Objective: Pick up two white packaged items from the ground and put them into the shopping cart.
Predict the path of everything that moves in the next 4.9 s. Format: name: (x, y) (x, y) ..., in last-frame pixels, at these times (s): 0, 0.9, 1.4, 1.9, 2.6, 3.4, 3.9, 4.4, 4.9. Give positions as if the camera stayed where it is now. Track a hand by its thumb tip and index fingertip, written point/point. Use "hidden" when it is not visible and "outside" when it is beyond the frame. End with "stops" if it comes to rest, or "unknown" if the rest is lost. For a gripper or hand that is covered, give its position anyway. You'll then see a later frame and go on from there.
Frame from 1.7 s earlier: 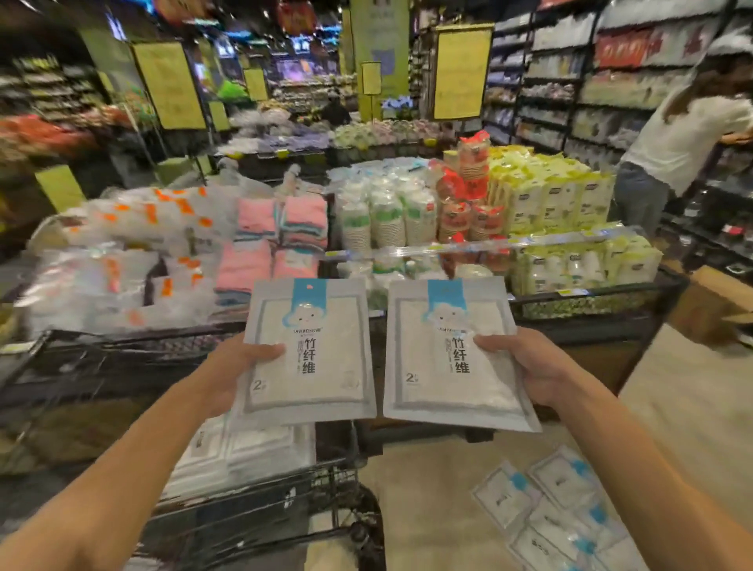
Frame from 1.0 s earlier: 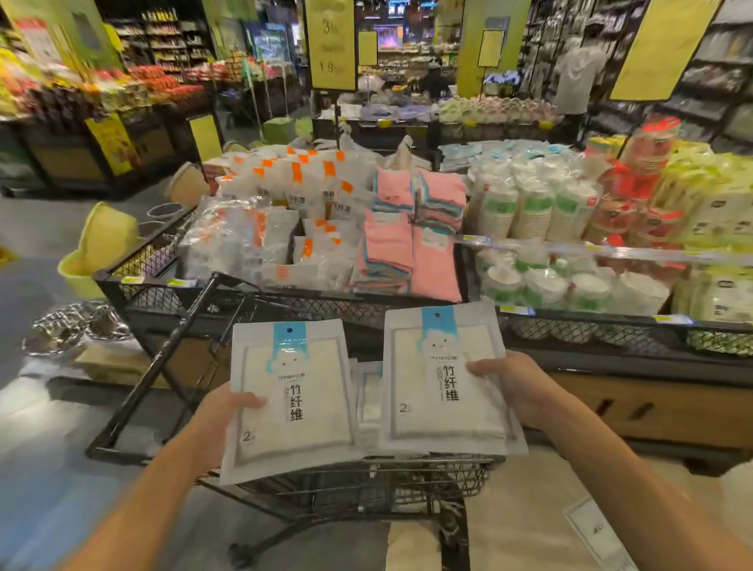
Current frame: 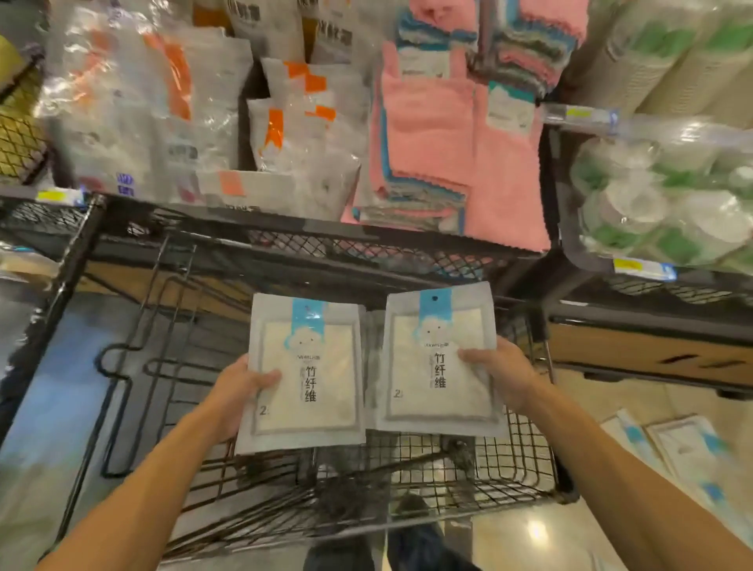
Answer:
white cloth packet with blue tab: (306, 373) (324, 361) (339, 361) stops
white cloth packet with blue tab: (439, 360) (409, 360) stops
left hand: (280, 379)/(279, 363) (313, 363)/(293, 336) (331, 297)/(299, 263) (371, 208)/(319, 126) outside outside outside outside outside/(641, 556)
right hand: (459, 357)/(459, 340) (421, 354)/(453, 341) (438, 304)/(464, 273) (576, 245)/(632, 185) outside unknown

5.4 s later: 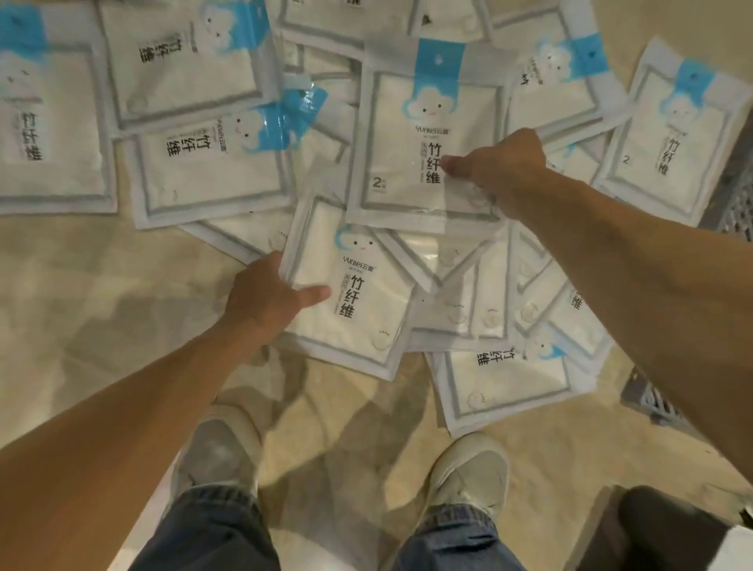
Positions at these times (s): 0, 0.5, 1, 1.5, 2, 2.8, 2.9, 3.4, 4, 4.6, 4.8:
white cloth packet with blue tab: (349, 286) (247, 316) hidden hidden hidden hidden hidden hidden hidden hidden hidden
white cloth packet with blue tab: (431, 141) (516, 162) hidden hidden hidden hidden hidden hidden hidden hidden hidden
left hand: (333, 287)/(294, 274) (219, 339)/(207, 305) unknown
right hand: (431, 153)/(500, 148) (531, 188)/(545, 152) unknown

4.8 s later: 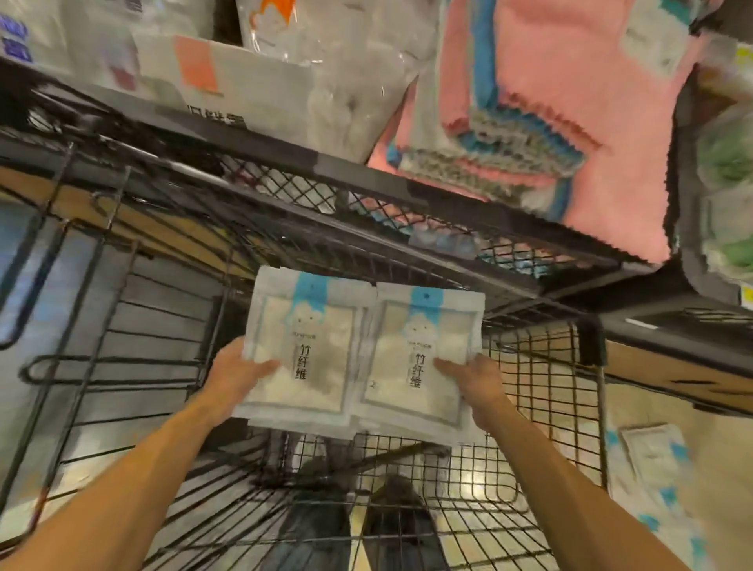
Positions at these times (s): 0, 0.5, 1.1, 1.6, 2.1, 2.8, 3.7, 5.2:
left hand: (280, 368)/(268, 350) (297, 346)/(269, 309) (410, 263)/(310, 123) unknown
right hand: (434, 367)/(445, 361) (432, 358)/(480, 329) outside unknown

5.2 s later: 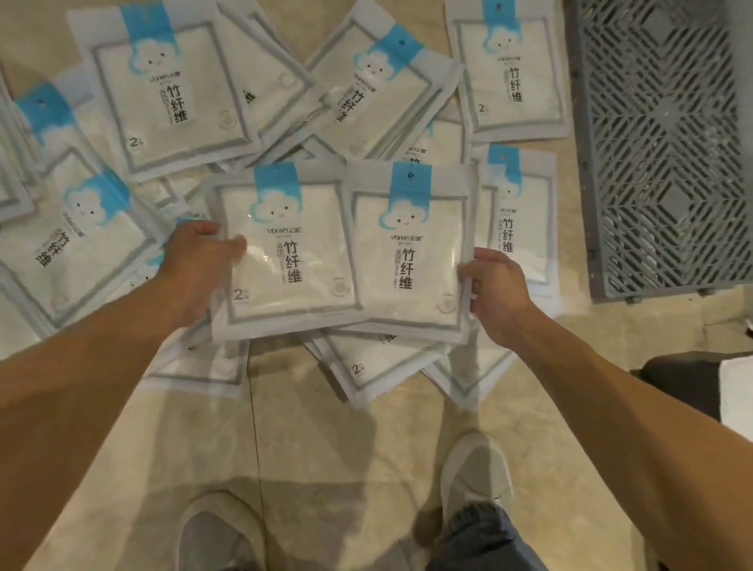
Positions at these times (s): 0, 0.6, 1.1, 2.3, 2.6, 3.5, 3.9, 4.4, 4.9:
white cloth packet with blue tab: (286, 251) (41, 223) hidden hidden hidden hidden hidden hidden hidden
white cloth packet with blue tab: (409, 253) (493, 202) hidden hidden hidden hidden hidden hidden hidden
left hand: (247, 238)/(229, 228) outside unknown
right hand: (455, 270)/(461, 257) (558, 203)/(536, 185) unknown

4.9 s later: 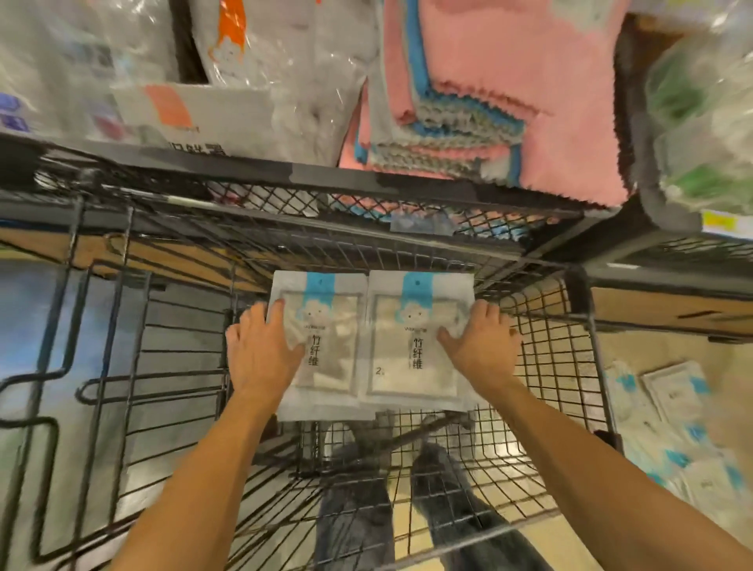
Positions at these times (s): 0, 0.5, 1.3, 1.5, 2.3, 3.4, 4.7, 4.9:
white cloth packet with blue tab: (635, 560) (635, 560) (635, 560) (635, 560) (635, 560) (635, 560) (635, 533) (658, 535)
left hand: (306, 346)/(277, 306) (326, 279)/(271, 224) outside outside outside outside (619, 520)/(625, 514) (641, 519)/(648, 514)
right hand: (436, 326)/(474, 307) (487, 287)/(521, 238) outside outside outside outside outside outside

